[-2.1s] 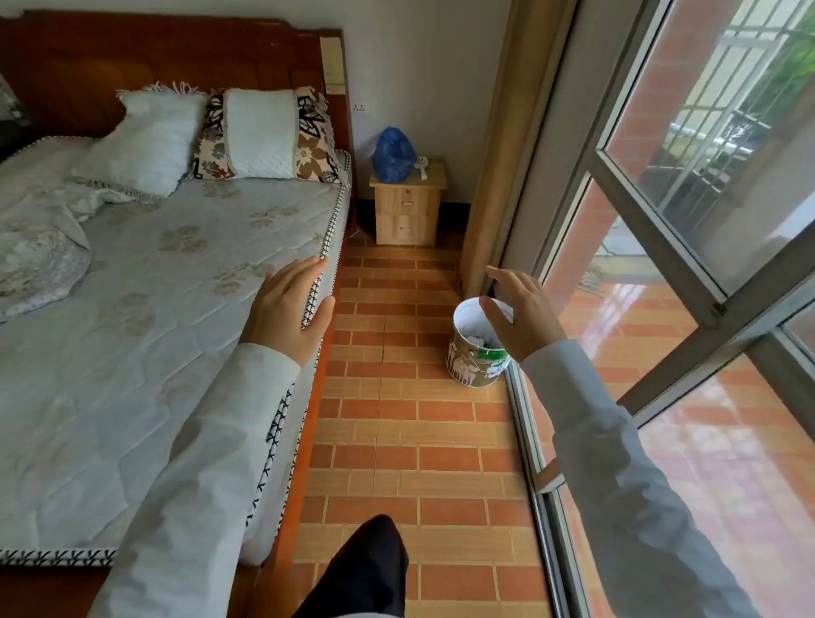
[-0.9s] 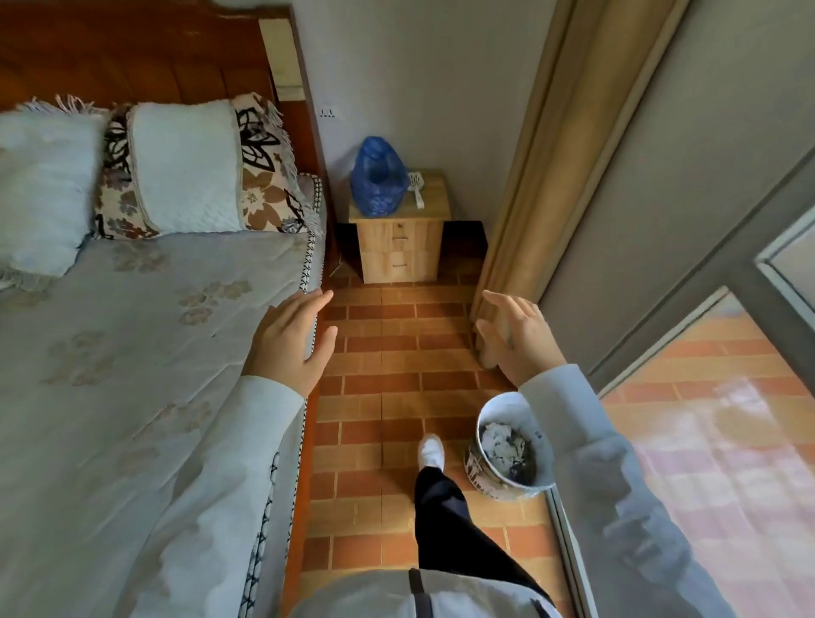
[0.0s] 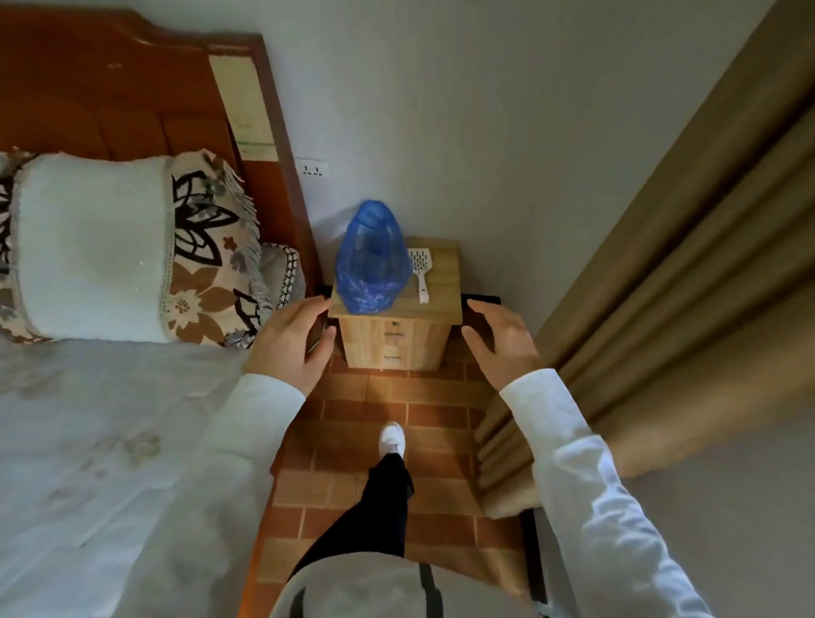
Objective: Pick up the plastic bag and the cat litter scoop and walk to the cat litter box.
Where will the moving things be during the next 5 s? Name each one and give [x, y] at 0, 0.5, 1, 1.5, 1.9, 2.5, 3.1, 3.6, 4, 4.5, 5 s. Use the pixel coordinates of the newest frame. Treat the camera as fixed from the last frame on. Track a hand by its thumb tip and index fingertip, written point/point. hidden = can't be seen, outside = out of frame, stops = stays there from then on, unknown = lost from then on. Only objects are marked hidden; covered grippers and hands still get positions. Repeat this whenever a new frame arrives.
blue plastic bag: [372, 259] [372, 259] [372, 259] [372, 259] [366, 256] [356, 240] [324, 251] [313, 284] [311, 392] outside outside
white slotted litter scoop: [420, 270] [420, 270] [420, 270] [420, 270] [419, 268] [421, 218] [348, 205] [285, 238] [227, 354] outside outside
left hand: [330, 329]/[328, 304] [346, 201]/[345, 188] [353, 225]/[348, 231] [365, 275]/[353, 301] [360, 295]/[354, 303] [331, 252]/[333, 248] [276, 262]/[285, 253] [271, 354]/[286, 330] [299, 530]/[312, 502] outside unknown
right hand: [466, 326]/[471, 300] [443, 195]/[443, 186] [429, 199]/[432, 198] [421, 261]/[425, 267] [416, 283]/[422, 280] [425, 232]/[433, 235] [372, 222]/[372, 215] [326, 246]/[320, 238] [288, 338]/[275, 332] outside outside

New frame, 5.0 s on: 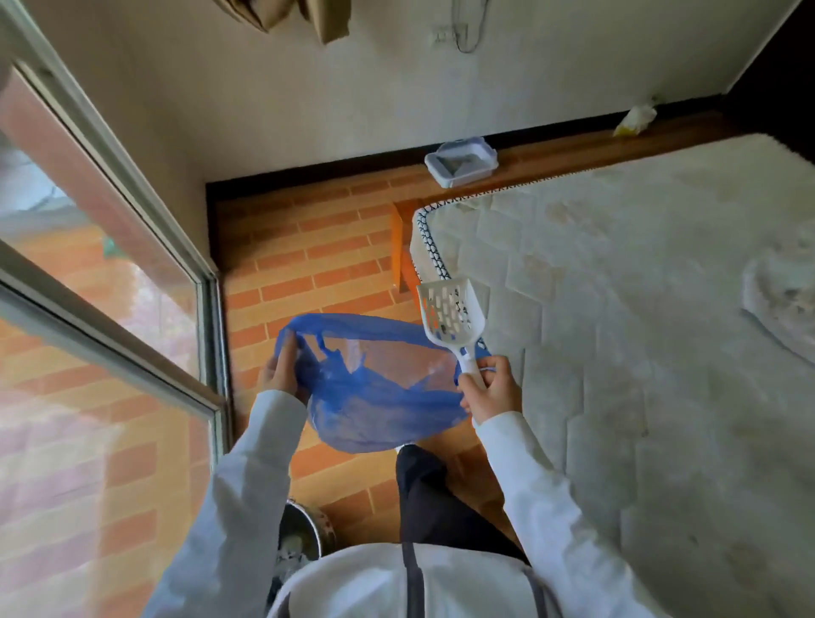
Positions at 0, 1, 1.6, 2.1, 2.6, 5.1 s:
blue plastic bag: [377, 380] [311, 92] [333, 32] [377, 2] outside hidden
white slotted litter scoop: [455, 324] [362, 84] [383, 41] [423, 11] [456, 7] [457, 32]
left hand: [289, 332]/[302, 342] [260, 81]/[268, 86] [298, 13]/[303, 25] outside outside unknown
right hand: [465, 379]/[474, 371] [372, 115]/[377, 111] [381, 63]/[390, 63] [419, 30]/[425, 28] [451, 21]/[457, 24] [472, 37]/[471, 37]

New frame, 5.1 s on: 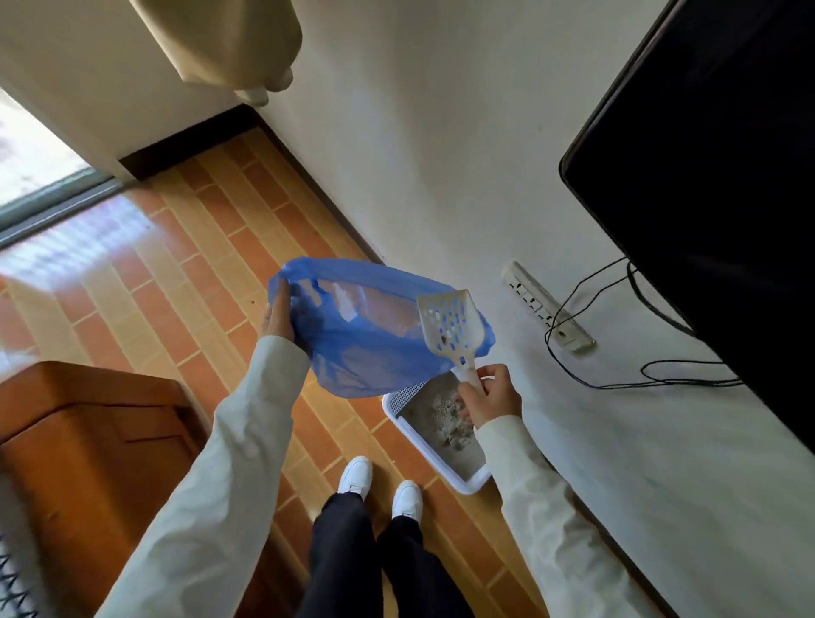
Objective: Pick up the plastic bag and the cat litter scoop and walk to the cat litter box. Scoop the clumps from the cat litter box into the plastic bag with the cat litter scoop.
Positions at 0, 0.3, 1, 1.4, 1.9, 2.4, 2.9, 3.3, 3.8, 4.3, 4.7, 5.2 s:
blue plastic bag: hidden [374, 336] [372, 354] [370, 360] [365, 366] stops
white slotted litter scoop: [453, 334] [431, 338] [393, 351] [394, 367] [397, 380] [444, 409] [466, 441] [456, 428] [450, 417] [449, 418] [448, 413] [426, 396]
right hand: [460, 381]/[474, 376] [437, 376]/[446, 370] [401, 372]/[405, 368] [402, 385]/[407, 382] [406, 396]/[409, 395] [451, 425]/[454, 428] [473, 453]/[477, 449] [463, 440]/[465, 435] [454, 433]/[457, 436] [454, 438]/[456, 440] [453, 434]/[455, 436] [432, 415]/[435, 415]

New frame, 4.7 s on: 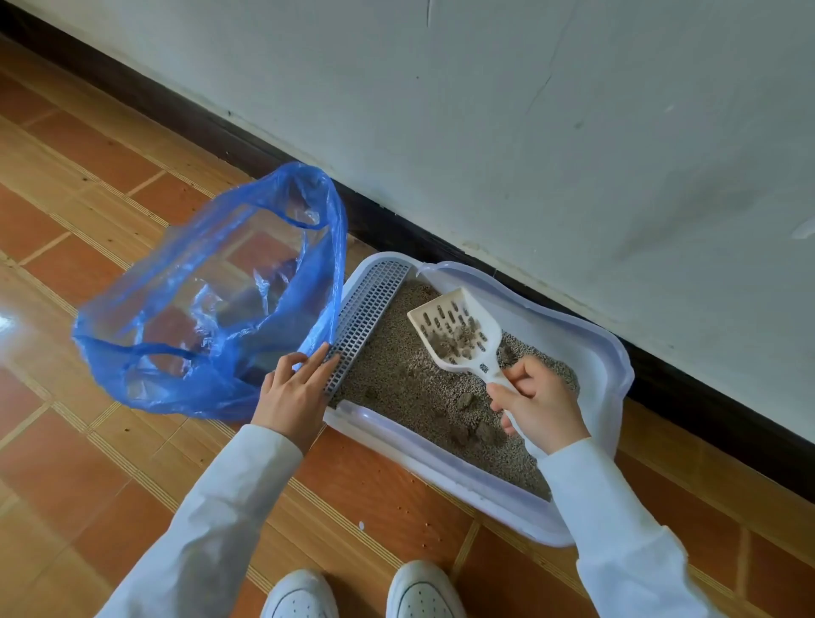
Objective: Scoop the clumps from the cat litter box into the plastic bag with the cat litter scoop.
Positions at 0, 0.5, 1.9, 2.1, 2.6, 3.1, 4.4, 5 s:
white slotted litter scoop: [463, 340] [394, 312] [361, 288] [433, 333] [530, 426] [499, 433] [428, 397] [464, 354]
left hand: [317, 410]/[330, 363] [298, 395]/[301, 347] [303, 385]/[319, 355] [314, 381]/[326, 350] [332, 382]/[346, 354] [334, 375]/[347, 352] [310, 392]/[340, 347] [308, 385]/[338, 350]
right hand: [493, 386]/[501, 389] [425, 352]/[432, 352] [396, 317]/[402, 313] [467, 361]/[474, 363] [558, 433]/[567, 423] [541, 439]/[543, 443] [475, 430]/[477, 423] [503, 398]/[507, 394]

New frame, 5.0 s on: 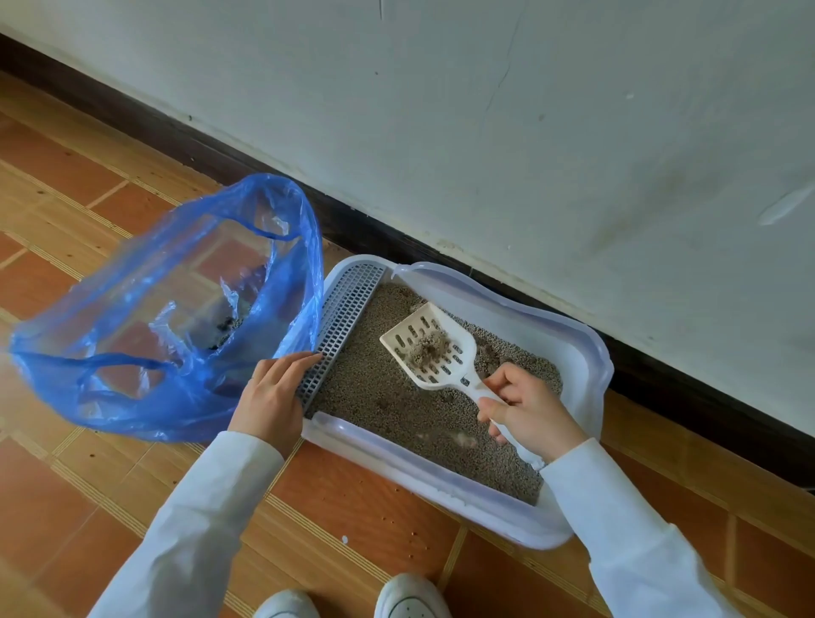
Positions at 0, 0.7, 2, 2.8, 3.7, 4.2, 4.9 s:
white slotted litter scoop: [441, 357] [264, 290] [415, 410] [374, 395] [424, 378] [435, 344] [234, 286]
left hand: [282, 397]/[312, 359] [263, 399]/[269, 381] [276, 398]/[293, 367] [269, 389]/[292, 369] [276, 391]/[295, 371] [277, 393]/[295, 371] [258, 394]/[262, 384]
right hand: [483, 400]/[485, 396] [309, 319]/[317, 315] [457, 419]/[458, 416] [401, 405]/[401, 400] [464, 414]/[469, 412] [474, 383]/[480, 383] [284, 304]/[287, 291]

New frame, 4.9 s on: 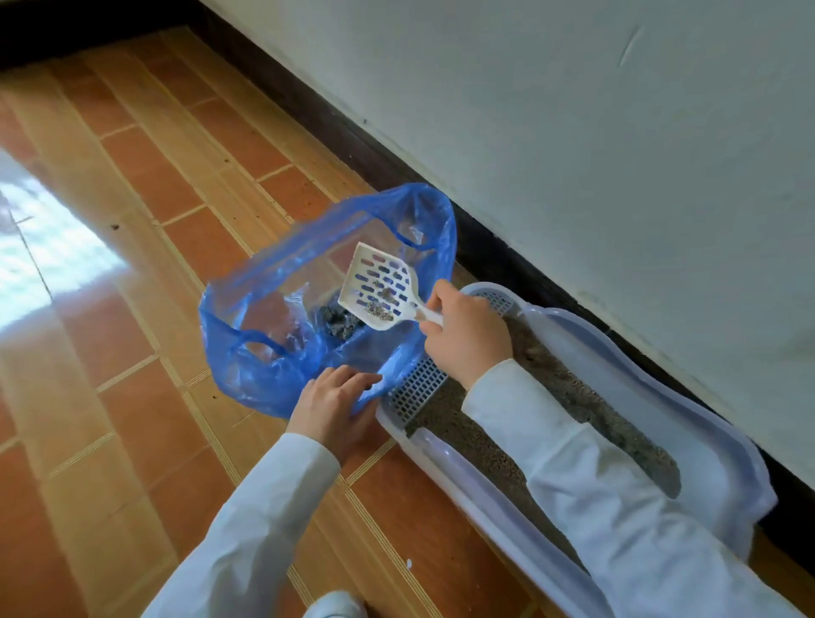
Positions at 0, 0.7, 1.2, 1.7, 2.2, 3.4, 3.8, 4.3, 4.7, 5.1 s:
white slotted litter scoop: [387, 292] [420, 286] [588, 438] [527, 380] [567, 397] [379, 292] [449, 310] [628, 518] [615, 511] [610, 460]
left hand: [377, 397]/[377, 387] [383, 401]/[393, 378] [417, 395]/[429, 368] [412, 400]/[427, 374] [409, 398]/[423, 375] [389, 406]/[400, 384] [392, 407]/[407, 379] [423, 406]/[440, 379] stops
right hand: [425, 321]/[432, 309] [455, 322]/[460, 312] [620, 470]/[625, 482] [547, 413]/[549, 417] [592, 441]/[600, 453] [424, 317]/[417, 295] [482, 351]/[488, 349] [666, 552]/[671, 558] [649, 547]/[642, 545] [618, 494]/[643, 487]

